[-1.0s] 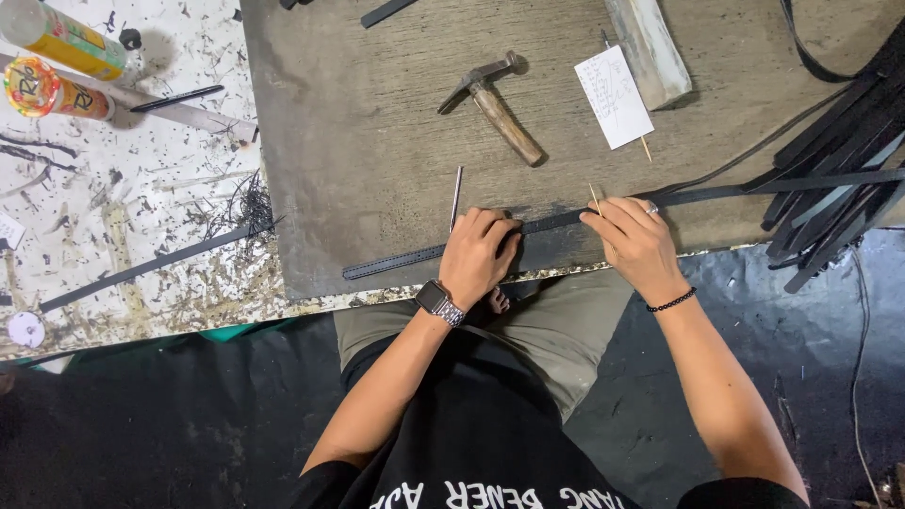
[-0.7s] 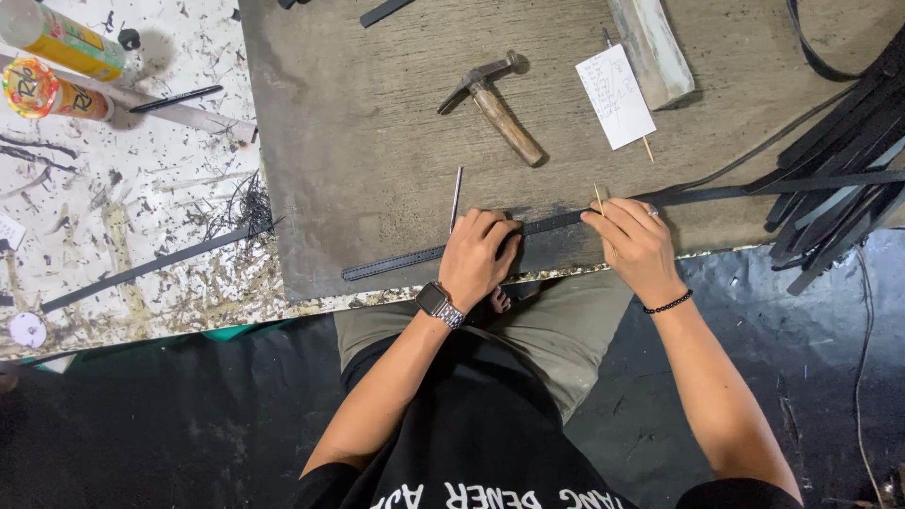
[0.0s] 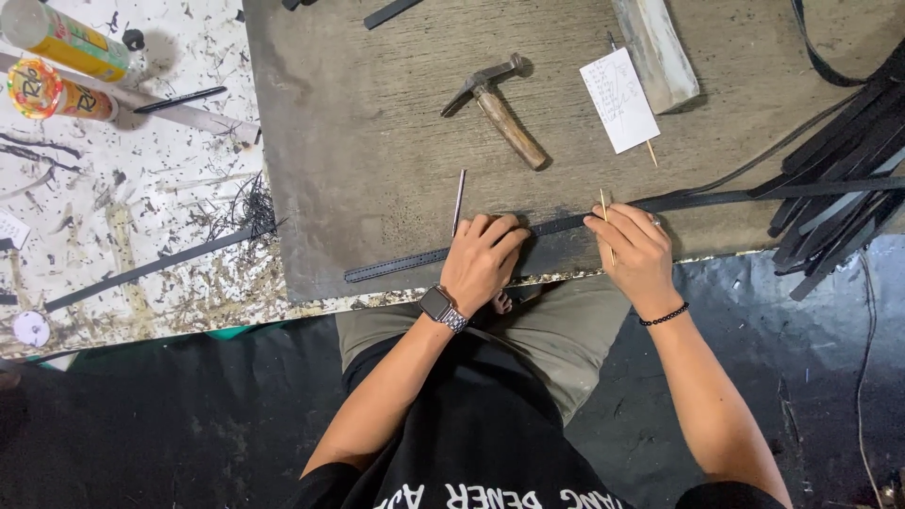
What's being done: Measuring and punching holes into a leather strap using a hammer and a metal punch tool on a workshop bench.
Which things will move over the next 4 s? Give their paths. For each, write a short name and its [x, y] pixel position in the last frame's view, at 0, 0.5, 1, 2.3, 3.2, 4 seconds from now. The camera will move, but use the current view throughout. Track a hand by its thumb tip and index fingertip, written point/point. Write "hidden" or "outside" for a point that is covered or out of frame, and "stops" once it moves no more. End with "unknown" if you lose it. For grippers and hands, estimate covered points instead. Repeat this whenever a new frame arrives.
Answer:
thin wooden stick: [607, 221] [612, 220] [577, 230] [577, 222] [573, 220] [588, 241]
long black leather strap: [632, 206] [634, 206] [629, 210] [629, 211] [630, 211] [631, 241]
left hand: [518, 243]/[525, 236] [516, 241]/[533, 233] [515, 243]/[531, 235] [514, 242]/[530, 235] [514, 242]/[530, 236] [502, 272]/[513, 256]
right hand: [597, 221]/[586, 221] [599, 221]/[589, 214] [569, 224]/[558, 225] [563, 219]/[563, 219] [567, 219]/[563, 218] [575, 248]/[563, 254]

